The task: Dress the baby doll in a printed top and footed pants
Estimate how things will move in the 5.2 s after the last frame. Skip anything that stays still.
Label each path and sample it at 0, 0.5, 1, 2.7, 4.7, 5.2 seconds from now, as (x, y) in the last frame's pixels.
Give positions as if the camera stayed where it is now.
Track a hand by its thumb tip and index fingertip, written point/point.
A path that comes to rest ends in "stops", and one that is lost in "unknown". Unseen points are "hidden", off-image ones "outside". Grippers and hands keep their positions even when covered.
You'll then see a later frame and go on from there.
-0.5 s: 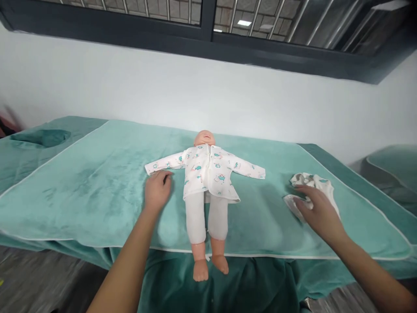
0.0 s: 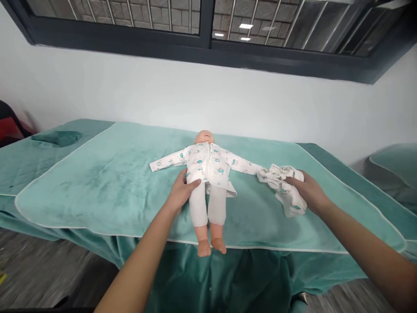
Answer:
white printed baby pants: (284, 186) (257, 206) (230, 203) (226, 233) (265, 211) (247, 206)
baby doll: (208, 180) (210, 166) stops
white printed baby top: (209, 164) (210, 154) (208, 158) stops
left hand: (202, 178)/(193, 168) (199, 178)/(195, 174) (210, 191)/(213, 181) (194, 223)/(197, 222) unknown
right hand: (284, 178)/(287, 174) (259, 197)/(256, 185) (247, 175)/(230, 174) (237, 197)/(237, 196) (289, 195)/(268, 192) (247, 166)/(236, 163)

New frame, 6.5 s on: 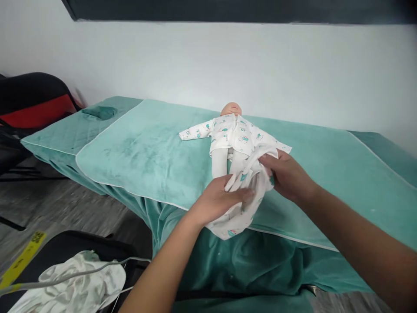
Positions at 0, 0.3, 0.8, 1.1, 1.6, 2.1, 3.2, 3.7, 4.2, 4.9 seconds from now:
white printed baby pants: (242, 198) (234, 207) (236, 241) (244, 235) (235, 222) (235, 204) (245, 187) (238, 176) (234, 178) (229, 176)
left hand: (251, 184)/(247, 181) (224, 172)/(224, 178) (229, 214)/(236, 204) (243, 235)/(247, 210) (232, 207)/(231, 195) (242, 188)/(238, 177) (247, 176)/(245, 162) (240, 151)/(240, 145) (227, 150)/(223, 146) (223, 147)/(222, 152)
right hand: (258, 157)/(251, 161) (246, 215)/(235, 210) (251, 219)/(245, 219) (262, 211)/(250, 203) (253, 234)/(244, 227) (249, 188)/(242, 187) (258, 160)/(255, 161) (259, 154)/(257, 153) (250, 158)/(247, 148) (230, 158)/(227, 154)

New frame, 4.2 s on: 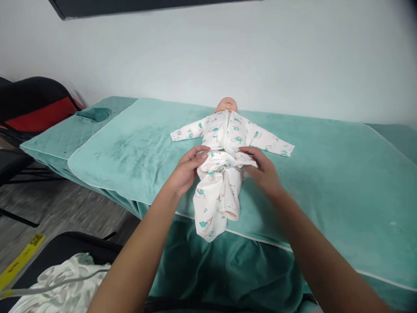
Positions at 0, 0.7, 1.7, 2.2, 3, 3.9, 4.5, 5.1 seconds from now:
white printed baby pants: (218, 189) (218, 187) (227, 177) (226, 181) (215, 212) (214, 188) (218, 189) (218, 189)
left hand: (211, 157)/(209, 151) (206, 153)/(207, 158) (223, 163)/(221, 157) (228, 163)/(227, 162) (200, 216)/(197, 212) (197, 165)/(198, 167) (204, 154)/(205, 149) (175, 139)/(176, 143)
right hand: (242, 163)/(239, 151) (215, 165)/(214, 160) (220, 152)/(218, 147) (224, 155)/(222, 150) (215, 188)/(218, 189) (214, 166)/(213, 165) (221, 162)/(224, 148) (283, 144)/(282, 148)

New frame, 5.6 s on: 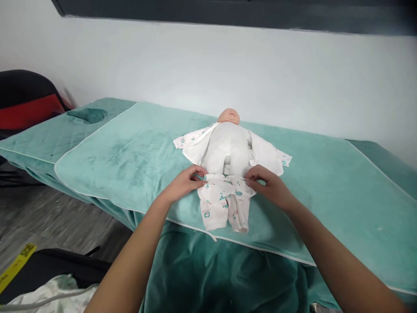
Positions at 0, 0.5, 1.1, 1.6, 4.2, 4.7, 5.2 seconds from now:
white printed baby pants: (225, 200) (225, 196) (226, 190) (227, 181) stops
left hand: (208, 181)/(209, 175) (209, 167)/(203, 170) (211, 161)/(204, 165) (208, 140)/(206, 142) unknown
right hand: (246, 181)/(246, 181) (248, 183)/(251, 182) (250, 166)/(255, 170) (244, 136)/(249, 141) (240, 148)/(243, 142) (242, 148)/(243, 143) (245, 138)/(243, 138)

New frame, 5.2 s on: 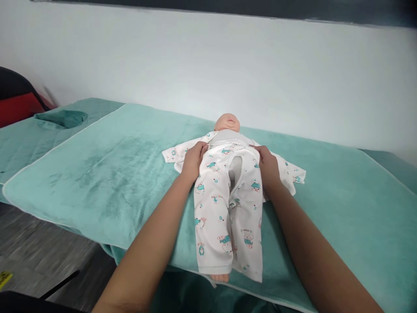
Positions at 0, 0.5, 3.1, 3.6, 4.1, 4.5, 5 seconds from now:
white printed baby pants: (229, 204) (228, 195) (233, 197) (235, 198) (239, 195) (243, 205) (241, 222)
baby doll: (229, 167) (229, 161) (232, 165) (234, 164) (236, 162) (239, 169) (236, 184)
right hand: (253, 152)/(249, 151) (247, 143)/(246, 147) (246, 162)/(245, 160) (246, 164)/(247, 167) (246, 163)/(241, 161) (253, 175)/(249, 167) (254, 207)/(246, 203)

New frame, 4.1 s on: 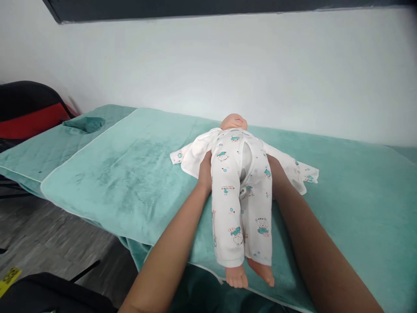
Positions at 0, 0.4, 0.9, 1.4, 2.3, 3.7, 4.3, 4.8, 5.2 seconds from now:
white printed baby pants: (242, 193) (248, 206) (244, 226) stops
baby doll: (240, 162) (242, 168) (238, 182) stops
white printed baby top: (239, 150) (239, 150) (239, 150) (239, 150) (239, 150) (229, 159) (227, 160) (230, 161) (233, 156)
left hand: (223, 159)/(224, 150) (217, 174)/(216, 163) (220, 200)/(224, 187) (217, 192)/(219, 183) (214, 202)/(217, 191) (181, 173)/(181, 173) (182, 173)/(182, 173) (197, 181)/(200, 178) (226, 182)/(238, 174)
right hand: (253, 162)/(248, 161) (261, 174)/(256, 166) (261, 206)/(254, 203) (266, 210)/(258, 212) (268, 206)/(254, 206) (242, 165)/(234, 159) (224, 133)/(226, 136) (221, 134)/(214, 136) (247, 129)/(238, 125)

